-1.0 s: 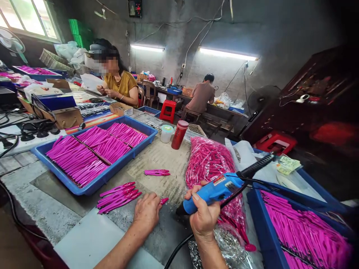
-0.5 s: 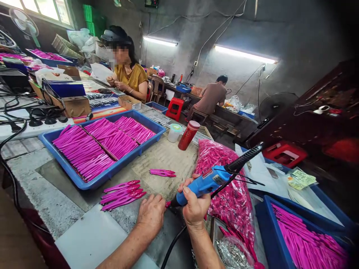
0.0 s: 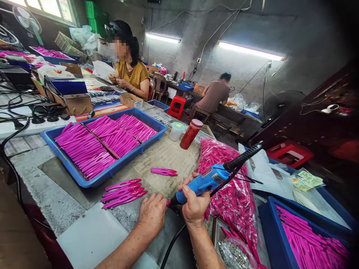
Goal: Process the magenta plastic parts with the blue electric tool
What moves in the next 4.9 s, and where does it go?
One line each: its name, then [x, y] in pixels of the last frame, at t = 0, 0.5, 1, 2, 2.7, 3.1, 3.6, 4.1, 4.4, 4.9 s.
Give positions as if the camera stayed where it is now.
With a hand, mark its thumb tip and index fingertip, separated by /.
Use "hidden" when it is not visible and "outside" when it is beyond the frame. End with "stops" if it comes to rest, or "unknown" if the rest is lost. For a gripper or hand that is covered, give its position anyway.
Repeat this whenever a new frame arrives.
blue electric screwdriver: [206, 182] [201, 181] [204, 186] [247, 217] [245, 216] [244, 215] [244, 216] [239, 211] [231, 201] [214, 188]
magenta plastic pen-shaped part: [167, 203] [168, 203] [168, 204] [172, 206] [171, 209] [170, 207] [171, 208] stops
left hand: [164, 205]/[165, 210] [164, 205]/[166, 210] [162, 205]/[165, 210] [168, 207]/[168, 212] [166, 208]/[165, 213] [165, 207]/[164, 213] [165, 208]/[164, 214] [168, 209]/[166, 216] stops
right hand: [187, 185]/[195, 178] [179, 186]/[185, 182] [182, 190]/[191, 182] [224, 212]/[229, 204] [225, 212]/[229, 205] [225, 212]/[229, 205] [225, 212]/[230, 207] [219, 208]/[224, 202] [211, 199]/[218, 193] [196, 188]/[206, 178]

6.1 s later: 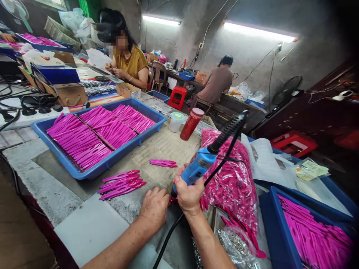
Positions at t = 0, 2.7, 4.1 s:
blue electric screwdriver: [196, 167] [247, 216] [247, 215]
magenta plastic pen-shaped part: [163, 164] [167, 171] [171, 194]
left hand: [166, 200]/[167, 205] [160, 170]/[162, 171] [165, 196]/[164, 199]
right hand: [178, 174]/[185, 168] [228, 210]/[232, 204] [231, 209]/[235, 204]

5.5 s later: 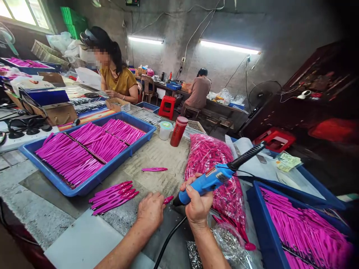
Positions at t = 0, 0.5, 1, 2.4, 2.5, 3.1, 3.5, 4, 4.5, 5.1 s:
blue electric screwdriver: [208, 182] [198, 176] [195, 176] [239, 210] [241, 212] [238, 211] stops
left hand: [162, 205]/[163, 207] [162, 205]/[164, 207] [161, 205]/[163, 207] [160, 201]/[163, 203] [160, 201]/[164, 203] [161, 199]/[162, 200] stops
right hand: [190, 184]/[197, 178] [182, 179]/[190, 172] [177, 180]/[186, 173] [220, 207]/[227, 200] [223, 209]/[228, 203] [224, 208]/[226, 202] [224, 208]/[227, 202] [222, 207]/[226, 202] stops

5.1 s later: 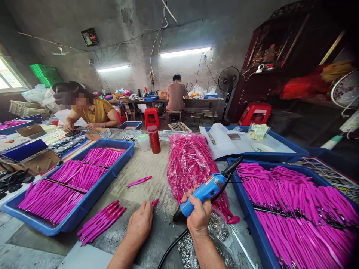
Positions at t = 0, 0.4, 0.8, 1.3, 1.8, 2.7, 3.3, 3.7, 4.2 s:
magenta plastic pen-shaped part: [154, 204] [151, 208] [154, 212] [152, 210] [150, 213] [151, 220] [152, 223] [158, 223] [157, 220]
left hand: [149, 209]/[152, 209] [146, 212]/[149, 210] [145, 217]/[152, 213] [144, 217]/[150, 215] [142, 216]/[147, 217] [144, 221]/[149, 224] [150, 223]/[151, 228] [156, 224]/[158, 230] [155, 223]/[157, 227]

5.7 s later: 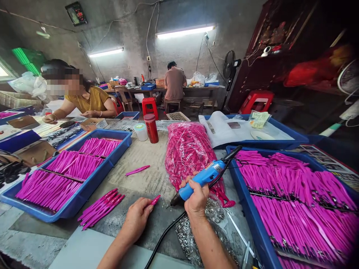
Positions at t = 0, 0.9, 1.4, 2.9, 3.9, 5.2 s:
blue electric screwdriver: [203, 178] [203, 178] [187, 178] [163, 183] [197, 184] [198, 182]
magenta plastic pen-shaped part: [154, 203] [155, 207] [159, 209] [159, 212] [160, 203] [159, 202]
left hand: [153, 204]/[155, 209] [153, 211]/[153, 212] [154, 213]/[156, 217] [155, 212]/[159, 217] [156, 206]/[158, 211] [155, 205]/[157, 207]
right hand: [192, 179]/[197, 175] [191, 180]/[197, 175] [171, 185]/[179, 175] [146, 195]/[153, 183] [179, 189]/[187, 179] [181, 187]/[188, 179]

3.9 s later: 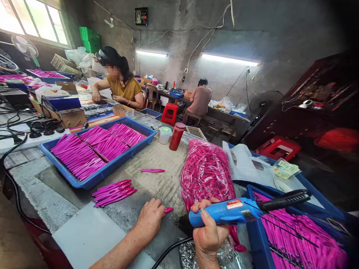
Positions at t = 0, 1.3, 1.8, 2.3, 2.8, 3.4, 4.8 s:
blue electric screwdriver: [227, 212] [224, 210] [223, 210] [209, 190] [197, 181] [189, 177] hidden
magenta plastic pen-shaped part: [167, 211] [166, 209] [166, 209] [168, 210] [167, 210] [167, 211] [122, 199]
left hand: [163, 212]/[163, 218] [161, 210]/[161, 213] [162, 210]/[162, 214] [162, 210]/[163, 215] [162, 211]/[163, 216] [163, 210]/[163, 216] [119, 205]/[124, 204]
right hand: [205, 209]/[214, 202] [205, 207]/[212, 201] [205, 207]/[211, 201] [191, 190]/[199, 184] [181, 183]/[188, 180] [174, 181]/[182, 178] unknown

